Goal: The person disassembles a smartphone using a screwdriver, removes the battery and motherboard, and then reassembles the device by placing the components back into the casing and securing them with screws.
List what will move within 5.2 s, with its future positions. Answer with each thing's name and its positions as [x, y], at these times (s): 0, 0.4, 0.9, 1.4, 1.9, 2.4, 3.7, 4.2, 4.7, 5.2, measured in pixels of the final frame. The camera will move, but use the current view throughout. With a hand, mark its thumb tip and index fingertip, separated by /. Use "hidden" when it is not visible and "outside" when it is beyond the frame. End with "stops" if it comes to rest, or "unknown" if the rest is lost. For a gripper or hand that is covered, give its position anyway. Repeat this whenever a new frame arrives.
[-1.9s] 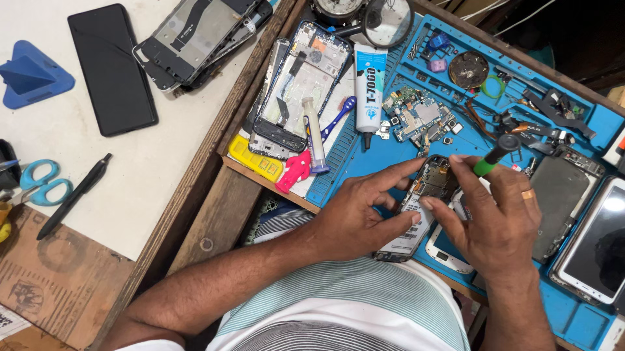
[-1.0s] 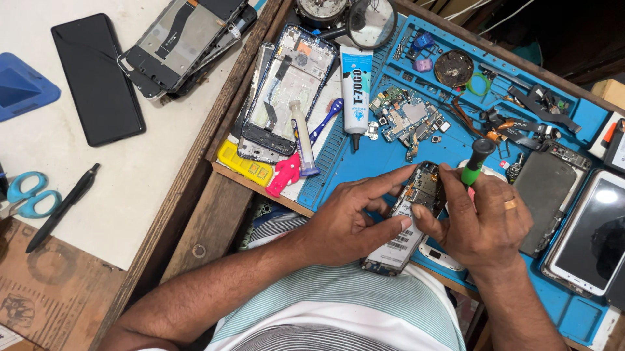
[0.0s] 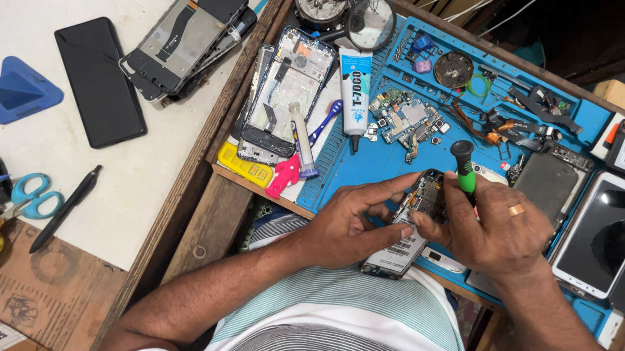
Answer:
opened smartphone chassis with white barcode label: [406, 228] [417, 214] [415, 210] [412, 209] [415, 217] [425, 189] [419, 181] [418, 157] [435, 160] [441, 157]
green and black screwdriver: [466, 177] [514, 166] [490, 155] [485, 155] [486, 156] [543, 186] [470, 248] [553, 223] [469, 212] [473, 213]
phone motherboard with metal shields: [426, 195] [434, 185] [429, 179] [427, 180] [423, 181] [393, 161] [363, 187] [375, 184] [390, 190] [395, 191]
left hand: [405, 233]/[420, 169] [404, 215]/[413, 161] [399, 205]/[406, 159] [400, 205]/[406, 162] [401, 205]/[410, 149] [380, 174]/[375, 152] [349, 152]/[383, 156] [354, 145]/[398, 128] [370, 155]/[411, 146] [373, 163]/[409, 151]
right hand: [409, 208]/[454, 173] [427, 211]/[473, 164] [456, 203]/[473, 167] [460, 202]/[468, 167] [458, 200]/[469, 169] [499, 202]/[536, 183] [440, 234]/[452, 226] [533, 217]/[529, 215] [443, 199]/[446, 190] [447, 199]/[447, 193]

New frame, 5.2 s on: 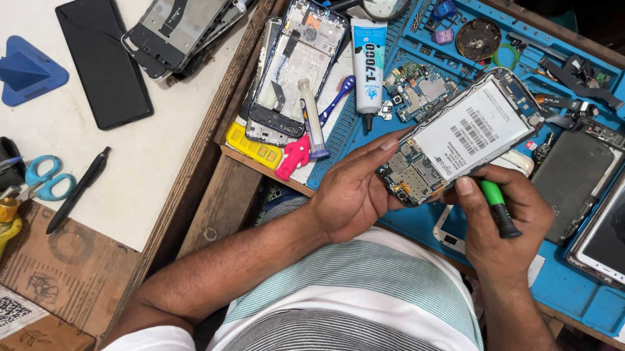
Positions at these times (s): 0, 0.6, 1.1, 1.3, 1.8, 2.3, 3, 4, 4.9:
opened smartphone chassis with white barcode label: [461, 137] [441, 142] [442, 144] [435, 149] [439, 141] [444, 141] [445, 140] [433, 144] [422, 134]
green and black screwdriver: [493, 196] [485, 182] [534, 183] [465, 186] [472, 183] [488, 190] [484, 186] [438, 189] [423, 185]
phone motherboard with metal shields: [410, 173] [401, 172] [404, 174] [407, 177] [409, 170] [414, 174] [414, 174] [404, 172] [392, 158]
left hand: [387, 143]/[425, 130] [383, 140]/[415, 133] [386, 140]/[416, 132] [398, 154]/[418, 133] [405, 206]/[415, 148] [409, 211]/[409, 153] [408, 203]/[404, 153] [398, 199]/[397, 150] [383, 195]/[397, 163]
right hand: [466, 181]/[466, 175] [457, 180]/[476, 165] [483, 171]/[503, 169] [442, 189]/[447, 175] [448, 184]/[455, 162] [472, 197]/[480, 173] [467, 190]/[529, 170] [418, 192]/[459, 177] [403, 189]/[438, 176]

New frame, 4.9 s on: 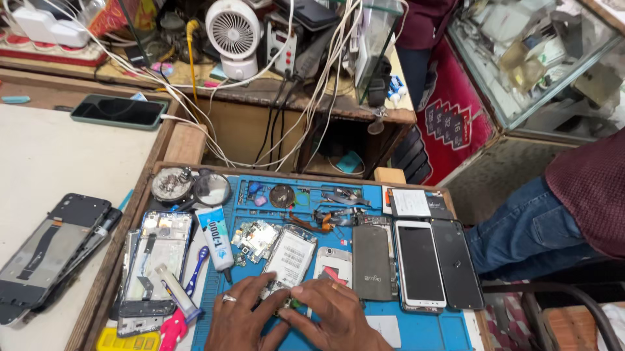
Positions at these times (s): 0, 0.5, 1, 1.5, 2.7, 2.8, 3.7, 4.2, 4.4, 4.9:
opened smartphone chassis with white barcode label: [289, 261] [288, 260] [285, 265] [287, 272] [305, 272] [305, 272] [301, 264] [299, 268] stops
green and black screwdriver: [295, 303] [295, 302] [295, 300] [314, 295] [327, 284] [328, 282] [327, 288] [319, 295] [308, 300] [301, 300]
phone motherboard with metal shields: [276, 291] [275, 294] [274, 297] [281, 306] [288, 299] [288, 299] [291, 296] [287, 299] stops
left hand: [284, 328]/[283, 293] [282, 318]/[289, 294] [284, 316]/[277, 278] [292, 325]/[275, 280] [299, 247]/[303, 242] [293, 245]/[296, 240] [301, 324]/[284, 285] [295, 325]/[279, 289] [292, 321]/[277, 286] [289, 320]/[275, 280]
right hand: [286, 314]/[297, 291] [283, 312]/[293, 294] [288, 310]/[297, 286] [304, 311]/[319, 272] [316, 304]/[335, 255] [317, 301]/[337, 254] [316, 302]/[331, 265] [309, 310]/[324, 277] [302, 315]/[310, 286] [294, 311]/[300, 286]

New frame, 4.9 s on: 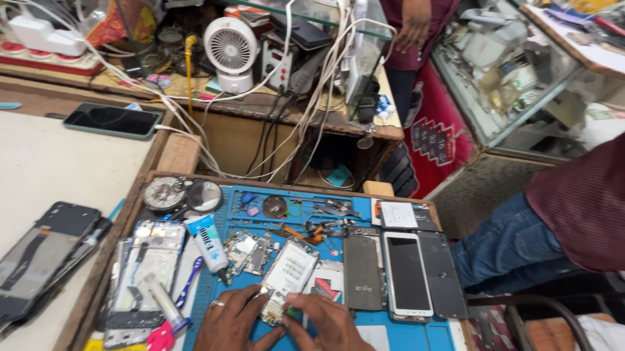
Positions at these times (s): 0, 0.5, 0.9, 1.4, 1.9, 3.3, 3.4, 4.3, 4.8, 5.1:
opened smartphone chassis with white barcode label: [287, 280] [287, 279] [286, 279] [291, 277] [293, 274] [293, 277] [294, 277] [301, 284] [302, 282] [304, 275]
green and black screwdriver: [292, 311] [295, 305] [294, 315] [325, 277] [330, 274] [340, 270] [339, 270] [347, 267] [346, 309] [340, 312]
phone motherboard with metal shields: [273, 309] [274, 308] [273, 307] [278, 306] [281, 307] [279, 307] [279, 308] [287, 312] [293, 313] [300, 310]
left hand: [278, 333]/[265, 292] [280, 333]/[268, 291] [279, 332]/[266, 291] [285, 334]/[271, 297] [289, 333]/[275, 285] [283, 338]/[275, 280] [284, 336]/[275, 279] [282, 332]/[273, 277] [303, 347]/[287, 279] [304, 337]/[291, 288]
right hand: [284, 322]/[292, 296] [288, 321]/[297, 290] [283, 323]/[294, 298] [314, 301]/[337, 249] [321, 288]/[343, 249] [332, 287]/[354, 251] [332, 287]/[354, 252] [340, 285]/[364, 252] [349, 335]/[344, 268] [343, 328]/[334, 272]

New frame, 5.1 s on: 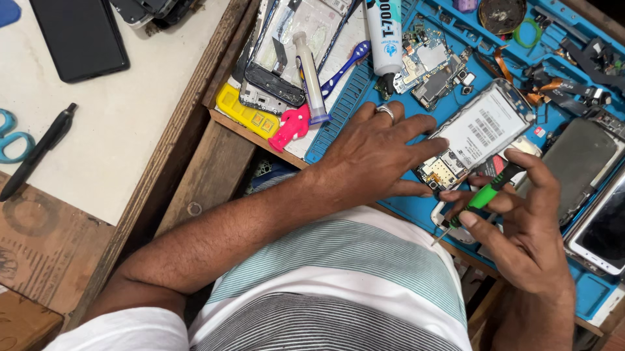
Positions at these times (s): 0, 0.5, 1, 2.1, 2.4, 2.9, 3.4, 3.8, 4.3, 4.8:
opened smartphone chassis with white barcode label: [475, 136] [469, 131] [467, 129] [466, 128] [466, 129] [467, 130] [474, 140] [478, 138] [485, 144] [440, 165]
green and black screwdriver: [482, 197] [503, 192] [519, 123] [509, 122] [507, 118] [527, 126] [567, 147] [555, 144] [566, 159] [518, 192]
phone motherboard with metal shields: [440, 171] [436, 163] [436, 163] [437, 164] [435, 163] [435, 164] [440, 165] [439, 161] [455, 131] [446, 126]
left hand: [425, 197]/[441, 141] [428, 191]/[431, 119] [426, 194]/[423, 137] [424, 190]/[424, 139] [425, 191]/[421, 141] [424, 191]/[423, 137] [431, 198]/[430, 123] [434, 193]/[439, 122] [433, 153]/[448, 113] [416, 107]/[435, 95]
right hand: [472, 213]/[512, 152] [481, 211]/[538, 155] [491, 134]/[582, 108] [473, 135]/[566, 104] [472, 127]/[562, 99] [494, 143]/[596, 116] [541, 164]/outside [535, 157]/outside [512, 148]/[582, 120] [465, 187]/[473, 163]

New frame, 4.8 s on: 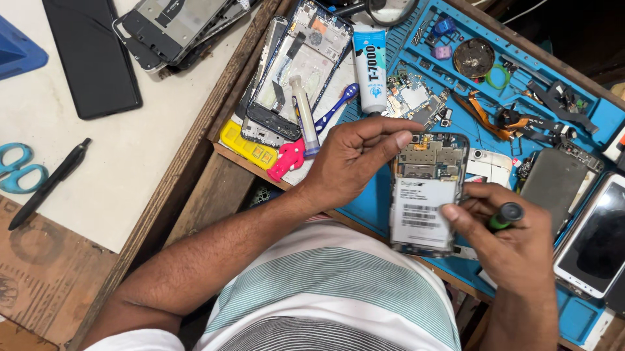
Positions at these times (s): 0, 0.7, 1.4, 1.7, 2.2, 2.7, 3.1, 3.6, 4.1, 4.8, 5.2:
opened smartphone chassis with white barcode label: [428, 193] [411, 195] [407, 195] [408, 195] [408, 198] [408, 200] [406, 203] [394, 220] [398, 220] [402, 217] [408, 190]
green and black screwdriver: [502, 218] [474, 214] [466, 214] [465, 213] [466, 213] [472, 203] [468, 202] [426, 223] [438, 226] [473, 233] [564, 201]
phone motherboard with metal shields: [432, 157] [424, 161] [421, 162] [423, 164] [424, 169] [424, 174] [426, 176] [414, 181] [427, 185] [458, 182] [501, 174]
left hand: [403, 141]/[420, 130] [402, 139]/[417, 130] [401, 142]/[416, 131] [402, 142]/[417, 132] [403, 146]/[419, 138] [406, 150]/[422, 150] [410, 150]/[426, 152] [412, 154]/[422, 157] [425, 230]/[444, 160] [425, 209]/[442, 158] [418, 184]/[438, 129]
right hand: [453, 214]/[459, 191] [424, 215]/[428, 206] [419, 215]/[436, 217] [420, 218]/[436, 223] [420, 225]/[426, 213] [415, 213]/[438, 196] [410, 206]/[456, 153] [405, 195]/[437, 163] [423, 195]/[453, 169] [476, 194]/[476, 191] [535, 172]/[507, 188]

